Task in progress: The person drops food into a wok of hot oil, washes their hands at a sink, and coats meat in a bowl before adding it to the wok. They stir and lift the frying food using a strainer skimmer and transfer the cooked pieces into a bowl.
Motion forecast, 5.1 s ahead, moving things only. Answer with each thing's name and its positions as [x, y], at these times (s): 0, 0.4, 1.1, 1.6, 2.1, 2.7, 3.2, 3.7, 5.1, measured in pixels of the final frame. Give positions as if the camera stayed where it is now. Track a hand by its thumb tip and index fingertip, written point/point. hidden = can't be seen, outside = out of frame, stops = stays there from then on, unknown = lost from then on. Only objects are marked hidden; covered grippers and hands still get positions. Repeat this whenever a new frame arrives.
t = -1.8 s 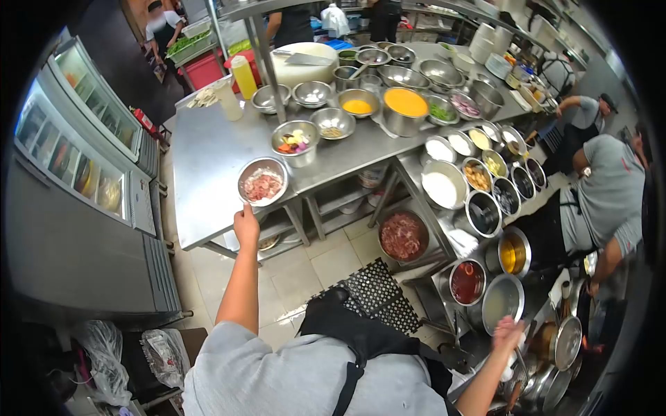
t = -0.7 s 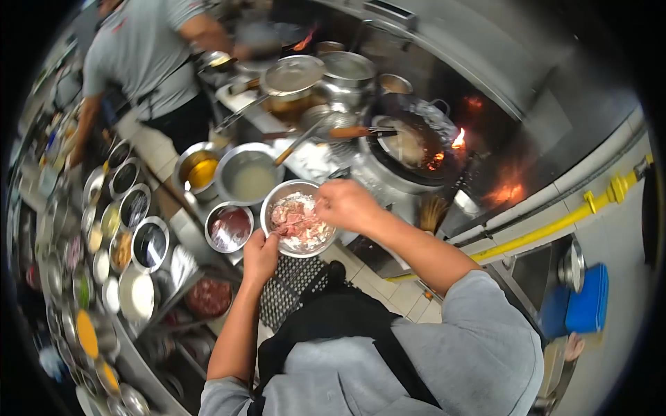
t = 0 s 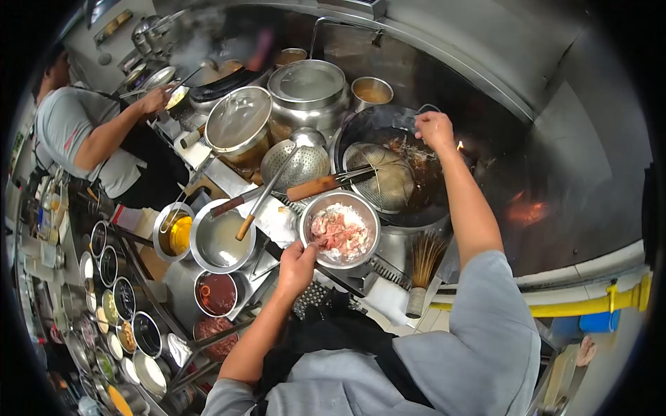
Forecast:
small steel bowl of floured meat: [339, 230] [370, 224] [356, 210] [378, 209] [360, 210] [383, 200] [392, 200] [394, 200] [372, 179]
left hand: [314, 244]/[317, 251] [337, 227]/[340, 231] [334, 218]/[336, 226] [355, 215]/[360, 220] [337, 220]/[343, 223] [357, 207]/[362, 211] [371, 209]/[375, 212] [373, 206]/[373, 213] [355, 191]/[359, 191]
right hand: [417, 123]/[415, 120] [367, 203]/[367, 195] [427, 164]/[430, 166] [415, 167]/[417, 163] [413, 169]/[410, 164] [397, 192]/[398, 196] [416, 196]/[414, 191] [416, 183]/[416, 176] [417, 137]/[412, 134]

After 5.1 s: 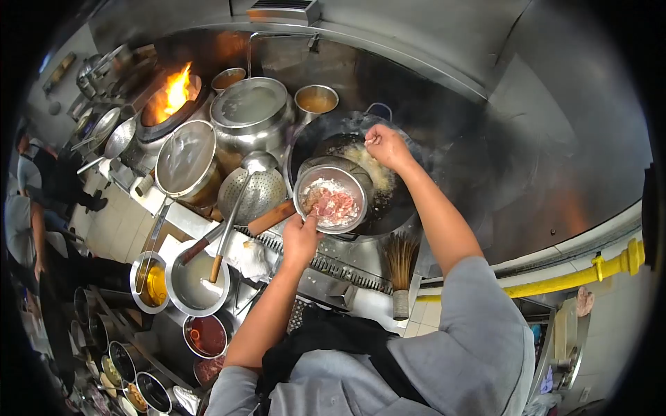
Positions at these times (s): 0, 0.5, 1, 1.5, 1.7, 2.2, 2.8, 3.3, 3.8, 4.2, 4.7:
small steel bowl of floured meat: [330, 200] [332, 195] [330, 192] [310, 207] [331, 201] [325, 208] [357, 210] [345, 213] [361, 209] [355, 210] [343, 207]
left hand: [315, 216]/[319, 214] [318, 215]/[325, 212] [312, 210]/[318, 206] [294, 224]/[300, 222] [313, 217]/[320, 217] [310, 222]/[314, 222] [336, 224]/[339, 226] [324, 229]/[327, 226] [338, 227]/[340, 222] [334, 224]/[332, 228] [324, 221]/[324, 220]
right hand: [369, 144]/[364, 142] [336, 208]/[330, 195] [346, 181]/[343, 182] [346, 141]/[344, 134] [334, 200]/[334, 193] [360, 144]/[360, 138] [374, 177]/[378, 171] [386, 155]/[384, 149] [381, 193]/[380, 188] [387, 194]/[388, 189] [395, 153]/[393, 146]

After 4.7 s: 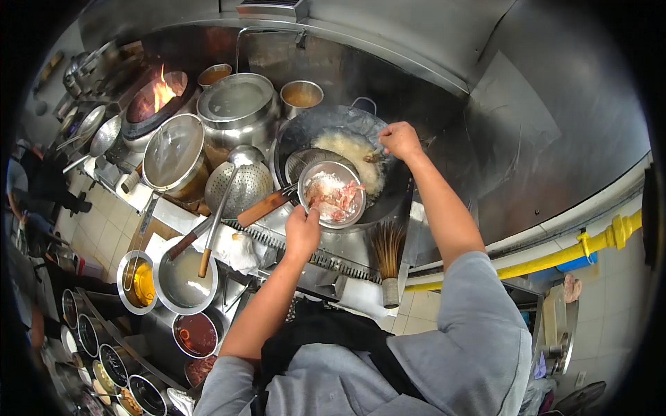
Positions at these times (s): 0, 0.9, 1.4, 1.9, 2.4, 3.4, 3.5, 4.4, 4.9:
small steel bowl of floured meat: [332, 194] [330, 197] [344, 191] [331, 185] [314, 188] [304, 193] [307, 193] [338, 200] [320, 199]
left hand: [313, 209]/[313, 208] [312, 211]/[312, 210] [326, 207]/[324, 213] [315, 201]/[314, 205] [300, 206]/[304, 202] [293, 210]/[297, 203] [293, 209]/[298, 202] [318, 210]/[324, 206] [302, 214]/[307, 207]
right hand: [381, 143]/[379, 137] [376, 153]/[378, 151] [349, 195]/[346, 185] [342, 184]/[338, 173] [350, 129]/[345, 122] [338, 133]/[341, 129] [324, 147]/[324, 142] [330, 198]/[327, 191] [350, 122]/[351, 120]

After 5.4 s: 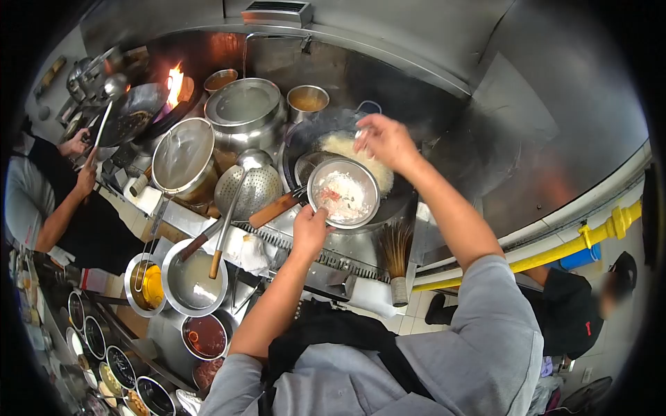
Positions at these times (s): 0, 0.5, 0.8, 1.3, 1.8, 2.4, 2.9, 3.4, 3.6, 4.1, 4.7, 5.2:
small steel bowl of floured meat: [343, 192] [350, 194] [341, 208] [382, 285] [408, 325] [497, 233] [478, 232] stops
chrome faucet lever: hidden hidden hidden hidden hidden [516, 182] [516, 182] [516, 182] [516, 182] [527, 183] [535, 199] hidden
left hand: [326, 208]/[332, 203] [338, 212]/[341, 210] [332, 232]/[334, 229] [378, 321]/[382, 315] [405, 354]/[406, 347] [499, 293]/[493, 294] [511, 243]/[509, 245] [512, 222]/[509, 222] [510, 224]/[507, 224] [500, 252]/[495, 253] [454, 338]/[446, 337] [375, 390]/[370, 387]
right hand: [359, 140]/[363, 138] [340, 192]/[343, 185] [366, 155]/[368, 155] [399, 286]/[401, 283] [449, 304]/[453, 293] [512, 247]/[514, 248] [509, 195]/[508, 195] [515, 188]/[516, 189] [519, 191]/[521, 189] [520, 185]/[518, 181] [507, 248]/[508, 237] [373, 354]/[365, 344]

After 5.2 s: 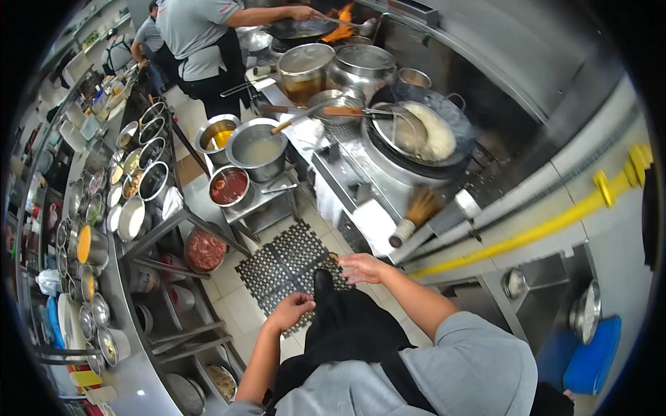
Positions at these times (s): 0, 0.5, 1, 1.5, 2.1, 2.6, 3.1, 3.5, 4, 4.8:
round fine-mesh skimmer with metal handle: [305, 59] [305, 59] [306, 61] [469, 114] [472, 128] [440, 128] [452, 134] [464, 127] [444, 109] [462, 131]
left hand: [312, 303]/[311, 302] [246, 270]/[247, 273] [255, 144]/[259, 143] [344, 116]/[345, 107] [352, 101]/[350, 91] [350, 102]/[347, 91] [350, 104]/[346, 94] [351, 107]/[346, 97] [352, 107]/[349, 97] [361, 103]/[356, 95]
right hand: [340, 267]/[341, 262] [248, 133]/[246, 144] [271, 71]/[270, 74] [419, 156]/[432, 156] [455, 174]/[463, 167] [428, 159]/[426, 158] [433, 165]/[435, 164] [438, 162]/[441, 160] [431, 151]/[432, 147] [444, 165]/[445, 162]

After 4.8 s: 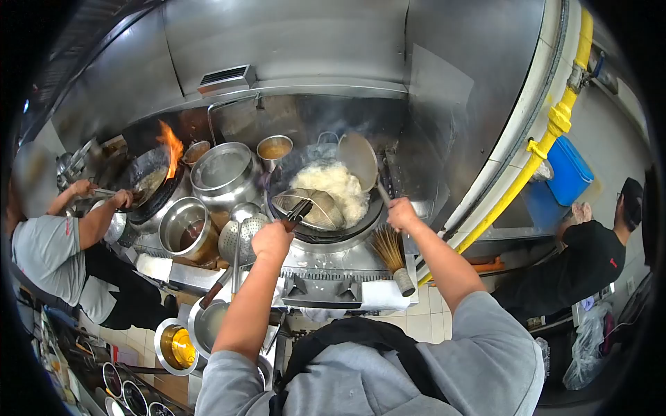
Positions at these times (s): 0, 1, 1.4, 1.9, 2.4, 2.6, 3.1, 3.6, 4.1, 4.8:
round fine-mesh skimmer with metal handle: [358, 162] [335, 169] [362, 169] [355, 154] [324, 170] [327, 158] [343, 174] [355, 166] [333, 176] [336, 155]
right hand: [388, 213]/[385, 208] [373, 216]/[371, 216] [386, 220]/[385, 217] [394, 220]/[392, 213] [376, 214]/[372, 212] [378, 209]/[373, 207] [398, 219]/[390, 216] [406, 229]/[401, 226] [385, 227]/[382, 221] [395, 200]/[389, 196]

